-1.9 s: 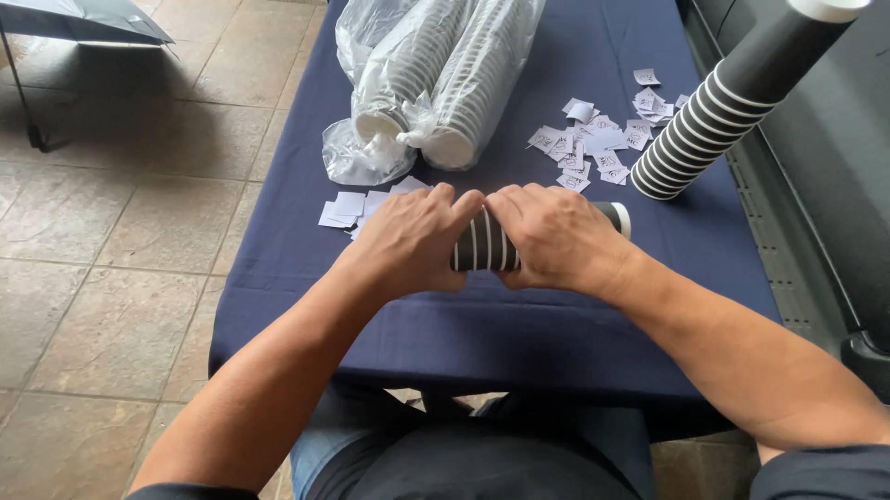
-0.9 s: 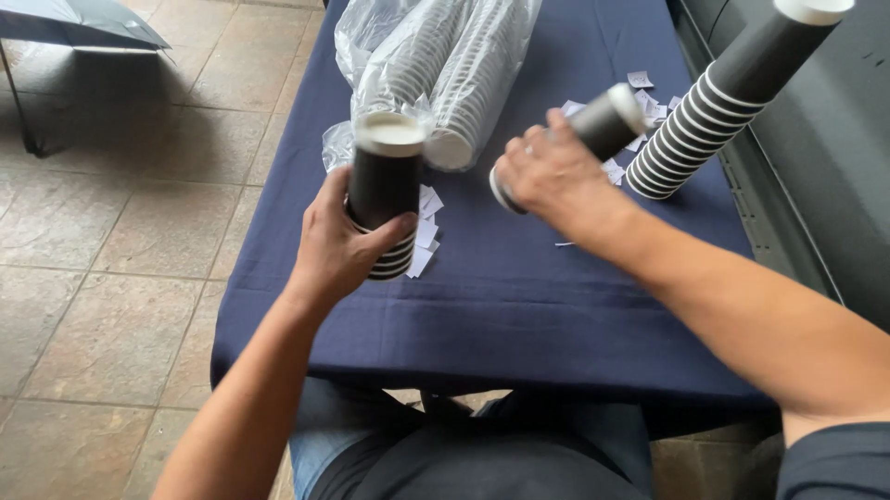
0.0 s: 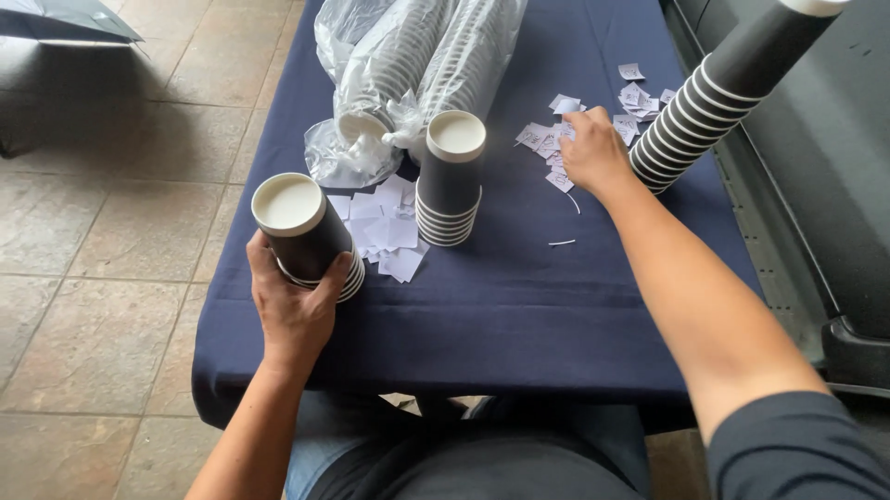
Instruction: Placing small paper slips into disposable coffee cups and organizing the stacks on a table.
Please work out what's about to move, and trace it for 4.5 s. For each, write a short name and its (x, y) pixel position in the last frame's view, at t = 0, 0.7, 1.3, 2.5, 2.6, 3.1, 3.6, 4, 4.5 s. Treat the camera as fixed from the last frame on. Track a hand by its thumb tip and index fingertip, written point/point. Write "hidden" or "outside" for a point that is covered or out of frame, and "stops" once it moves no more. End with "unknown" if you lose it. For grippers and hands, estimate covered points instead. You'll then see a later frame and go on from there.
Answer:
short stack of black paper cups: (309, 239) (382, 262) (447, 252) stops
white square logo sticker: hidden (589, 116) (548, 286) (528, 304) (531, 306) (532, 304) (539, 302) stops
left hand: (345, 259)/(278, 226) (421, 296)/(358, 250) (440, 314)/(432, 313) (524, 309)/(531, 308) (527, 311)/(532, 308) (533, 314)/(535, 310) stops
right hand: (560, 139)/(564, 118) (573, 123)/(586, 104) (562, 294)/(569, 273) (529, 319)/(533, 311) (533, 320)/(537, 313) (540, 321)/(543, 315) stops

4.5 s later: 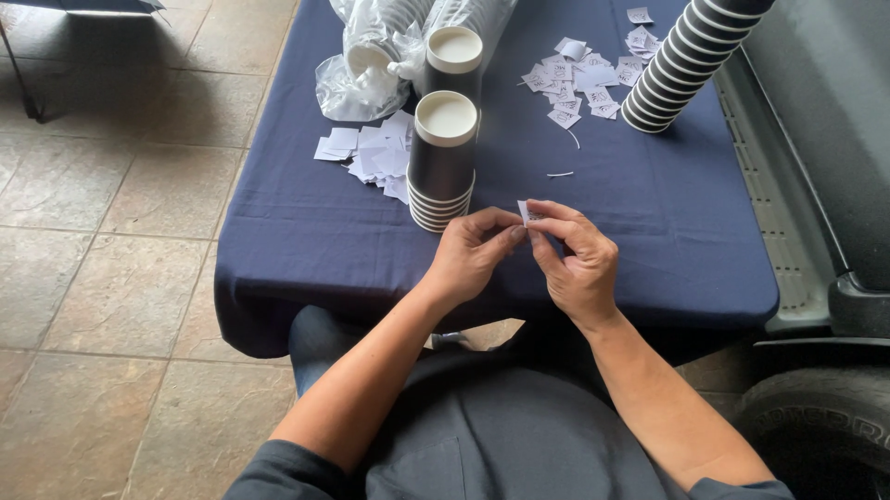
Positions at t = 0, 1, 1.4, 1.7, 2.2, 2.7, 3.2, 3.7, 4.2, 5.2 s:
white square logo sticker: (528, 212) (536, 212) (531, 214) (521, 219) (519, 209) (513, 211) (565, 199) (553, 200) (497, 231) (559, 192)
white square sticker backing: hidden hidden hidden hidden hidden hidden (431, 248) (375, 221) stops
left hand: (523, 229)/(527, 223) (521, 229)/(520, 227) (521, 229)/(519, 229) (516, 229)/(515, 228) (523, 227)/(522, 222) (521, 231)/(520, 230) (436, 257)/(436, 253) (383, 217)/(382, 211) (482, 255)/(487, 234) (463, 156)/(475, 144)
right hand: (527, 228)/(528, 223) (526, 229)/(526, 224) (523, 229)/(524, 222) (520, 230)/(516, 225) (526, 225)/(522, 215) (524, 227)/(523, 225) (593, 200)/(586, 204) (580, 203)/(573, 204) (530, 230)/(525, 220) (577, 217)/(578, 206)

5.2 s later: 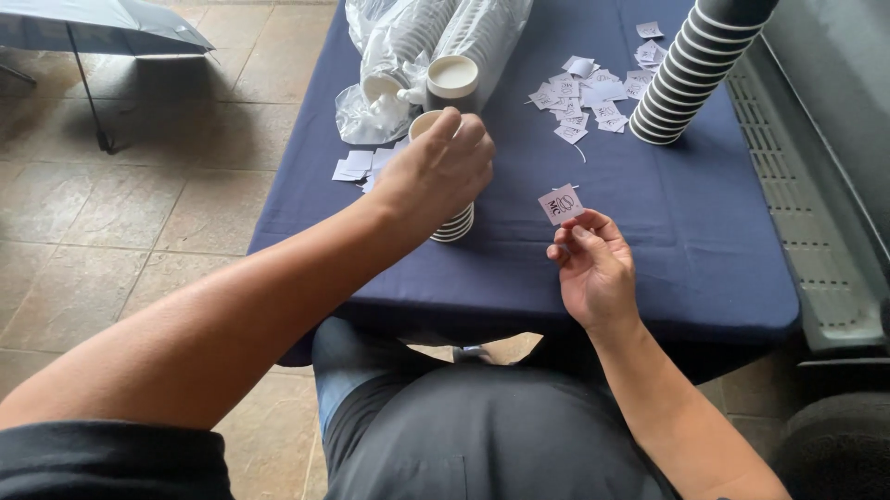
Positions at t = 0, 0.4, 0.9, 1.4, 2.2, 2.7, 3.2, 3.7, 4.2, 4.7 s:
short stack of black paper cups: (445, 187) (445, 194) (467, 208) (490, 211) (487, 215) (487, 215) (482, 218) (517, 228) (522, 230) (571, 217)
white square logo sticker: (560, 206) (572, 200) (611, 209) (507, 260) (498, 259) (497, 259) (487, 262) (500, 278) (507, 286) (507, 307)
left hand: (462, 174)/(474, 162) (403, 177)/(411, 162) (447, 234)/(465, 216) (474, 230)/(490, 215) (463, 220)/(491, 224) (482, 233)/(491, 225) (498, 245)/(495, 227) (534, 297)/(505, 199) (514, 267)/(499, 207) (530, 329)/(516, 222)
right hand: (579, 230)/(579, 219) (589, 228)/(590, 213) (641, 227)/(634, 221) (533, 249)/(529, 254) (514, 246)/(514, 253) (511, 244)/(513, 252) (495, 252)/(533, 208) (490, 249)/(505, 207) (493, 237)/(508, 199) (581, 219)/(552, 191)

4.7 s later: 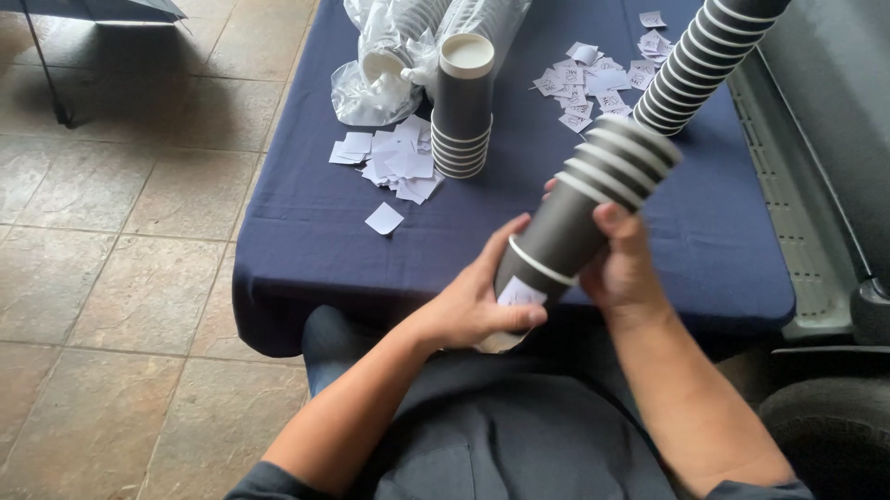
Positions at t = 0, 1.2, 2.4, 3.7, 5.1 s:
short stack of black paper cups: (591, 206) (432, 168) (438, 155) stops
white square logo sticker: hidden (563, 118) (549, 173) (523, 217) (520, 221)
left hand: (545, 318)/(528, 210) (463, 204)/(392, 134) (470, 228)/(471, 219) (511, 234)/(515, 228) (516, 235)/(515, 228)
right hand: (602, 208)/(568, 178) (560, 90)/(564, 94) (553, 163)/(538, 147) (514, 237)/(515, 226) (513, 240)/(514, 228)

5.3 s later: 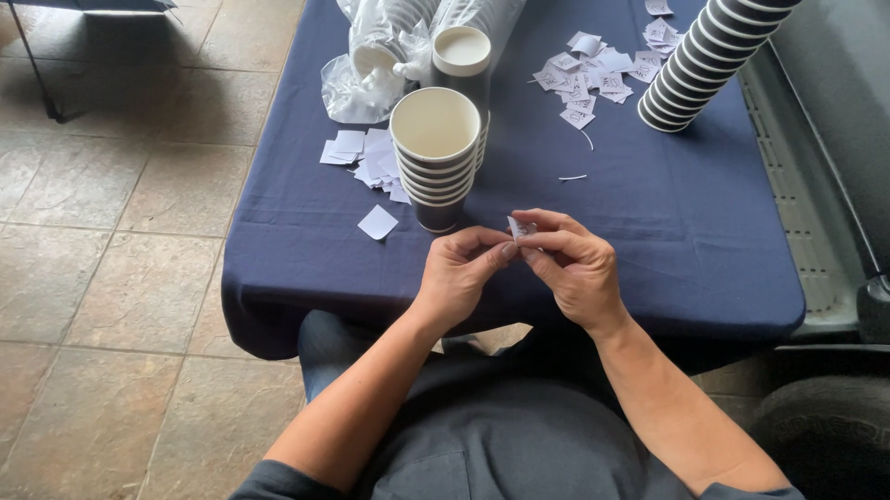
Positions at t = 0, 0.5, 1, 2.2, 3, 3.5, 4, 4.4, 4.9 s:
white square logo sticker: (521, 229) (525, 227) (527, 228) (525, 232) (503, 236) (516, 243) (551, 216) (541, 218) (476, 254)
white square sticker backing: hidden hidden hidden hidden hidden hidden (367, 241) (373, 210) (370, 210)
left hand: (518, 243)/(517, 236) (516, 243)/(515, 235) (516, 242)/(516, 234) (511, 248)/(512, 241) (515, 249)/(515, 245) (508, 257)/(508, 252) (360, 244)/(355, 243) (358, 229)/(359, 223) (474, 268)/(479, 237)
right hand: (516, 250)/(516, 237) (517, 249)/(516, 240) (520, 248)/(517, 240) (514, 252)/(517, 242) (513, 254)/(516, 247) (533, 235)/(529, 239) (579, 210)/(576, 215) (570, 216)/(568, 217) (497, 265)/(496, 249)

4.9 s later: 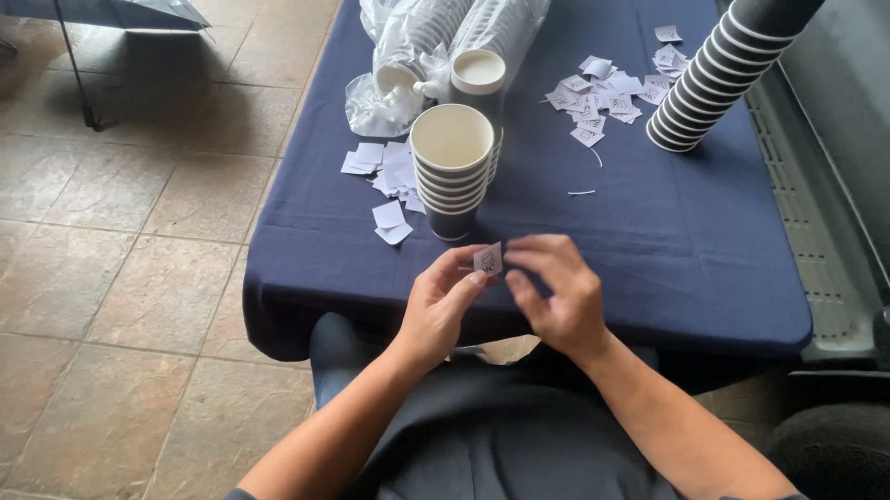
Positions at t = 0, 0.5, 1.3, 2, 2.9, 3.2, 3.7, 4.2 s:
short stack of black paper cups: (452, 172) (452, 172) (461, 172) (485, 198) (485, 201) (489, 203) (516, 204) (529, 209)
white square logo sticker: (488, 260) (485, 260) (540, 238) (499, 251) (497, 247) (490, 251) (497, 257) (506, 267)
black paper cup: (451, 225) (451, 225) (458, 224) (483, 242) (481, 244) (483, 247) (501, 252) (503, 256)
left hand: (486, 273)/(491, 244) (477, 271)/(487, 246) (485, 212)/(457, 182) (481, 214)/(491, 210) (509, 244)/(486, 204) (501, 235)/(496, 213) (522, 278)/(479, 179) (496, 240)/(494, 183)
right hand: (508, 269)/(507, 255) (512, 255)/(508, 248) (552, 246)/(557, 232) (516, 249)/(534, 218) (507, 246)/(531, 225) (500, 239)/(523, 199) (503, 237)/(518, 196) (511, 225)/(526, 187)

